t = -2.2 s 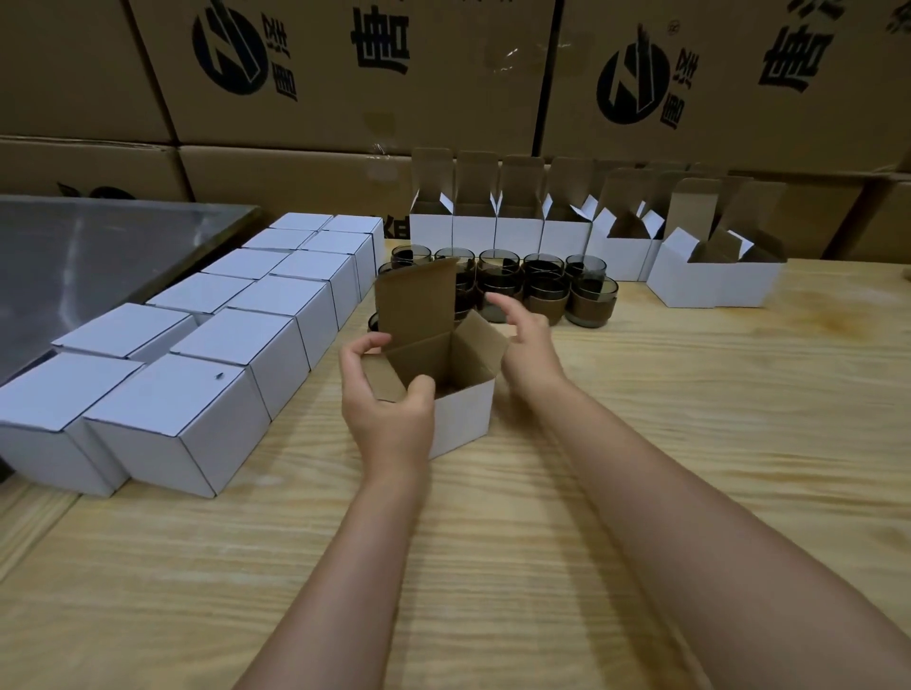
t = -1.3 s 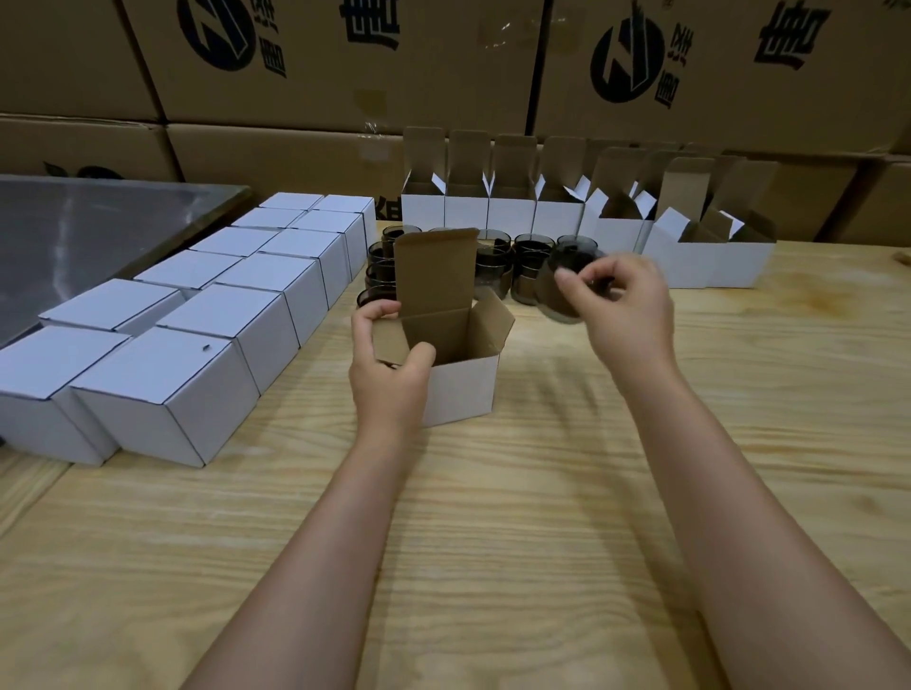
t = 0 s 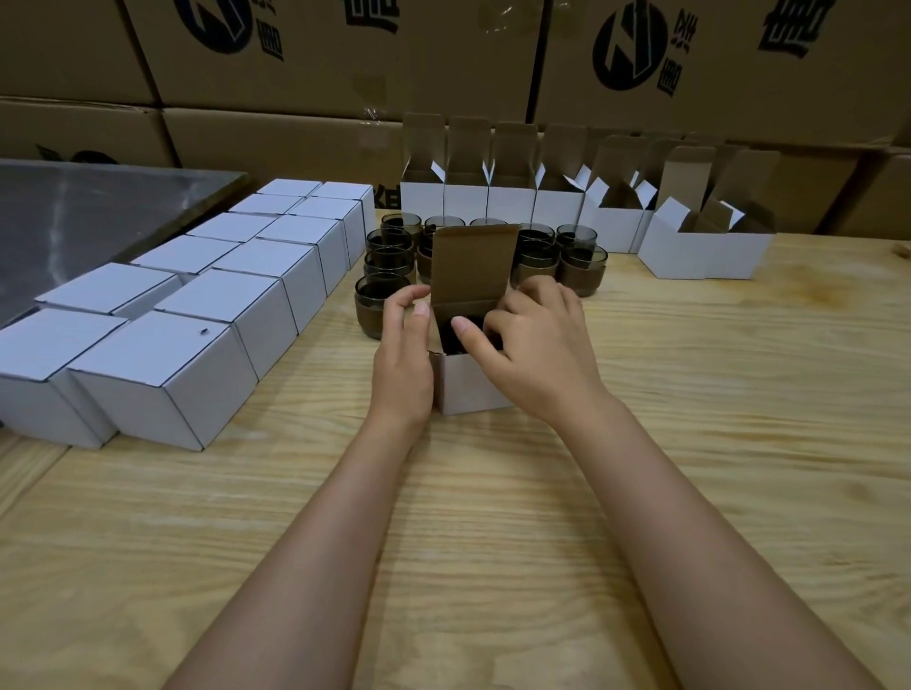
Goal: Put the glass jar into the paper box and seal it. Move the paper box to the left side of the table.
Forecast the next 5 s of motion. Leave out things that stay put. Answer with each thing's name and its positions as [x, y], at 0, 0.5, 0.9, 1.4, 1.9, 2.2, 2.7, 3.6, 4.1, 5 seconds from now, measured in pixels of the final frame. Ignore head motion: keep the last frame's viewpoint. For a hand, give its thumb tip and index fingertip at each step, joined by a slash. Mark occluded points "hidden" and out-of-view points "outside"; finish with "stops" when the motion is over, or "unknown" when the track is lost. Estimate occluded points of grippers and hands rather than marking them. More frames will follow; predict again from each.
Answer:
white paper box: [473, 373] [486, 368] [489, 369] [487, 367] [486, 365] [484, 356] [443, 332] [296, 196] stops
smoked glass jar with brown band: [455, 337] [490, 345] [490, 345] hidden hidden hidden hidden hidden hidden hidden
left hand: [418, 303]/[436, 286] [455, 320]/[435, 278] [456, 313]/[465, 307] [453, 297]/[464, 310] [481, 351]/[478, 303] [484, 331]/[470, 331] [473, 346]/[425, 310] [315, 187]/[274, 165] [352, 192]/[342, 172] [474, 350]/[484, 340]
right hand: [459, 316]/[490, 349] [503, 314]/[516, 266] [497, 332]/[501, 309] [491, 351]/[495, 330] [517, 355]/[489, 350] [514, 339]/[481, 325] [531, 316]/[476, 300] [519, 318]/[467, 316] [518, 318]/[470, 315] [646, 262]/[678, 228]

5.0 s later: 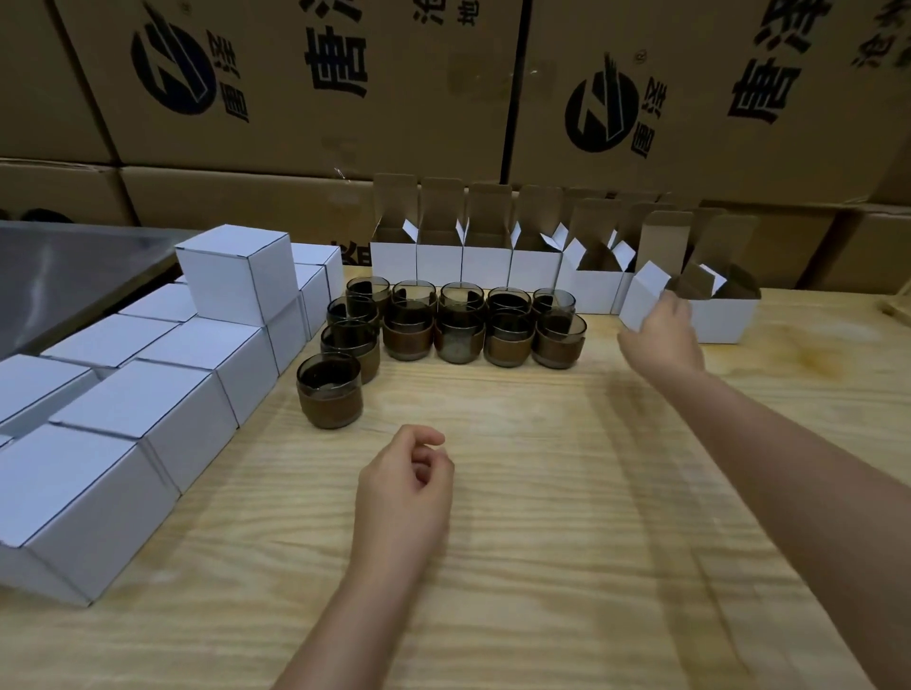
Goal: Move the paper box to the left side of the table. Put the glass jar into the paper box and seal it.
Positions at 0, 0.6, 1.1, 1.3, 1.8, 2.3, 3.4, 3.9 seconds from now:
white paper box: [652, 299] [649, 326] [566, 419] [477, 453] [450, 458] [457, 472] [464, 478] [463, 478]
smoked glass jar with brown band: [330, 390] [330, 390] [330, 390] [330, 390] [330, 390] [330, 390] [334, 387] [304, 332]
left hand: [437, 449]/[447, 441] [426, 432]/[449, 448] [454, 417]/[453, 420] [448, 421]/[420, 373] [445, 417]/[403, 361] [412, 408]/[407, 358] [346, 403]/[307, 351] [327, 328]/[318, 334]
right hand: [627, 333]/[659, 297] [667, 311]/[645, 314] [590, 405]/[556, 402] [479, 431]/[460, 427] [494, 393]/[499, 367] [537, 419]/[501, 386] [503, 433]/[493, 392] [504, 432]/[493, 392]

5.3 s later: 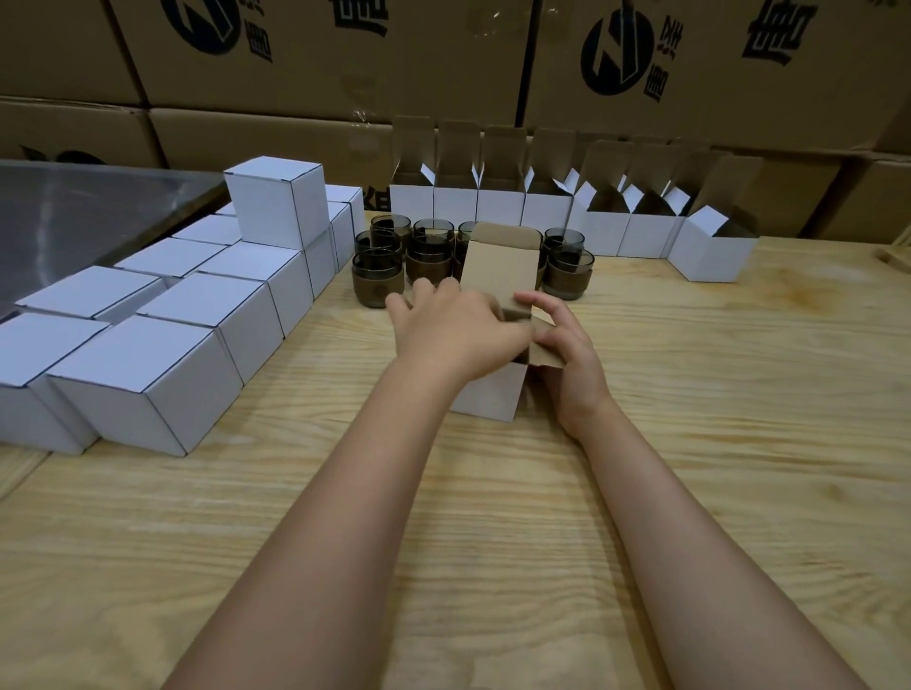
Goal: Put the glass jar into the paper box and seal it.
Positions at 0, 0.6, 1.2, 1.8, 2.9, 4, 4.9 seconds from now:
white paper box: [488, 374] [477, 372] [477, 368] [482, 367] [482, 360] [367, 242] [235, 224]
left hand: [519, 317]/[500, 320] [454, 326]/[446, 293] [451, 326]/[445, 290] [451, 319]/[447, 281] [489, 333]/[465, 311] [388, 257]/[341, 217] [271, 199]/[233, 170]
right hand: [537, 338]/[513, 296] [537, 302]/[528, 286] [556, 285]/[521, 267] [497, 311]/[508, 275] [496, 332]/[496, 323] [502, 319]/[485, 297] [514, 323]/[487, 308]

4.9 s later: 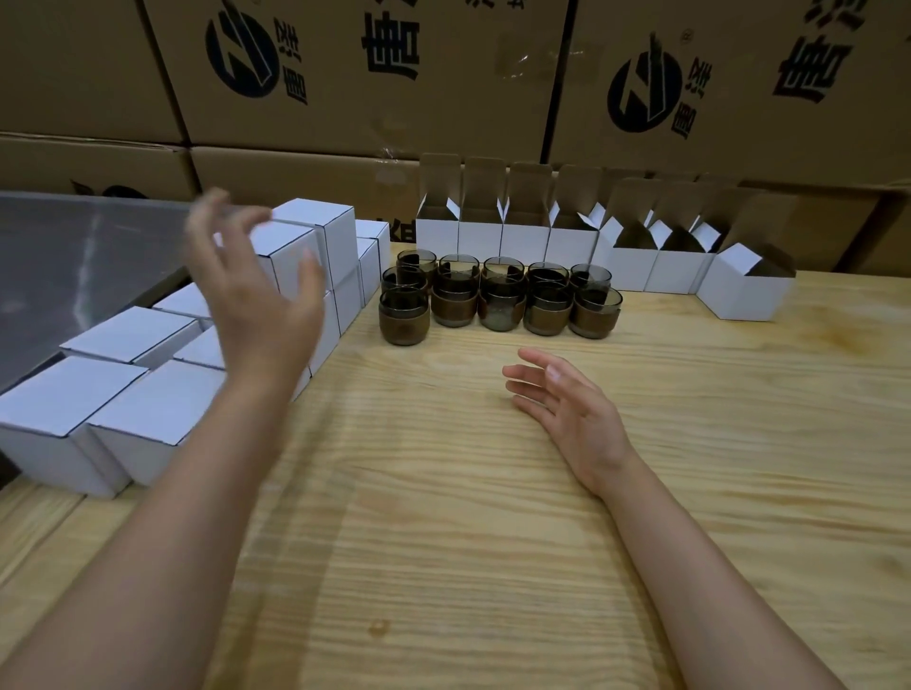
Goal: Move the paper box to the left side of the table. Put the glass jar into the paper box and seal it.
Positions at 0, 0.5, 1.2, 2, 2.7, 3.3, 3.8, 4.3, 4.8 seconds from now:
white paper box: [746, 286] [746, 286] [740, 280] [720, 322] [520, 376] [521, 396] [519, 404] [510, 408] [515, 424]
left hand: [307, 252]/[272, 224] [489, 395]/[501, 395] [494, 398]/[504, 403] [490, 397]/[502, 402] [490, 352]/[480, 328] [497, 357]/[501, 323] [466, 352]/[466, 321] [450, 369]/[464, 364] [458, 395]/[484, 337]
right hand: [544, 373]/[516, 354] [526, 380]/[511, 366] [726, 297]/[770, 269] [736, 307]/[716, 302] [501, 371]/[488, 371] [524, 346]/[534, 324] [556, 346]/[557, 330] [564, 373]/[533, 329] [567, 381]/[530, 329]

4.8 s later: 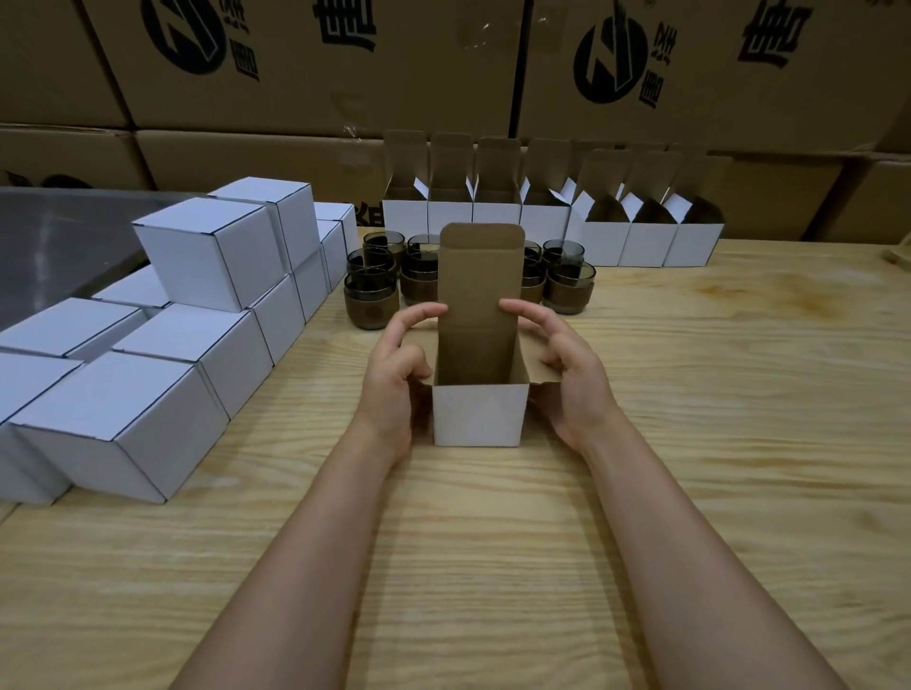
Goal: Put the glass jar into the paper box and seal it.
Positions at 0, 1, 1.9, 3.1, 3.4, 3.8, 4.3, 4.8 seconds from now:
white paper box: [480, 394] [479, 380] [479, 363] [491, 366] [489, 368] stops
smoked glass jar with brown band: [568, 287] [568, 287] [581, 327] [528, 268] [482, 328] [465, 343] [481, 341] [481, 341]
left hand: [426, 373]/[451, 312] [508, 396]/[447, 306] [494, 382]/[437, 299] [503, 389]/[446, 298] [501, 385]/[450, 301] [500, 386]/[446, 300] [489, 378]/[436, 281] [488, 383]/[477, 326]
right hand: [539, 353]/[499, 301] [538, 319]/[527, 296] [557, 302]/[600, 310] [500, 198]/[557, 223] [454, 272]/[500, 279] [445, 297]/[508, 293] [556, 310]/[554, 284] [503, 337]/[512, 276]

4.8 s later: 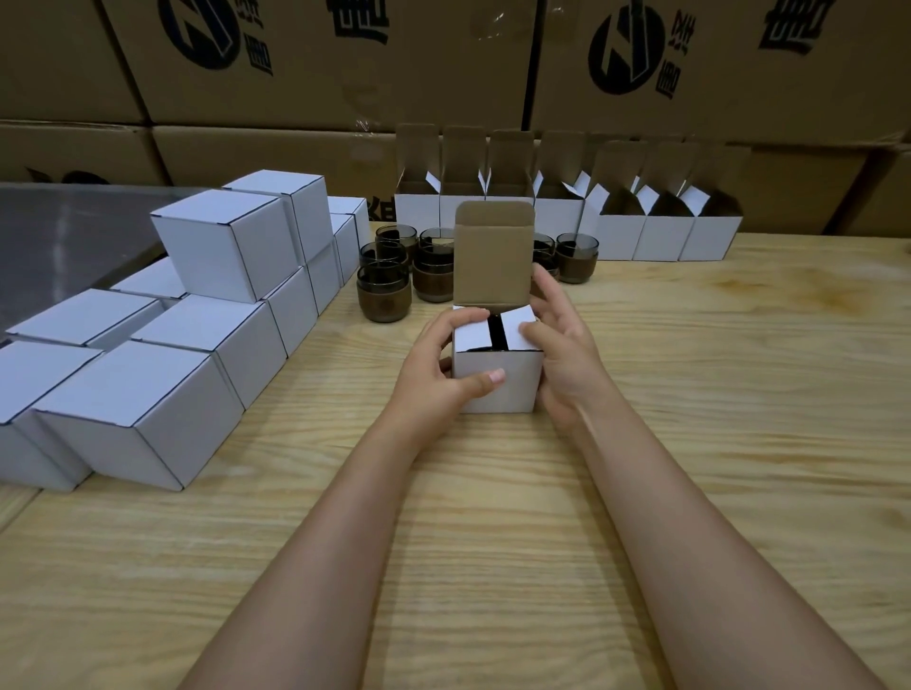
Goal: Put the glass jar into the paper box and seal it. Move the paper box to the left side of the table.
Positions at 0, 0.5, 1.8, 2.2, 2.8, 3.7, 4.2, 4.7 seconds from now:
white paper box: [497, 363] [496, 359] [494, 361] [491, 360] [435, 329] [167, 285] [154, 288] [154, 288]
left hand: [502, 376]/[491, 317] [498, 370]/[468, 314] [477, 328]/[473, 332] [481, 324]/[479, 333] [460, 328]/[413, 279] [191, 272]/[100, 207] [474, 371]/[469, 345] [481, 375]/[476, 360]
right hand: [517, 330]/[526, 268] [509, 328]/[521, 308] [519, 345]/[521, 344] [523, 341]/[507, 332] [508, 334]/[495, 304] [510, 336]/[488, 317] [507, 336]/[490, 319] [586, 290]/[579, 274]

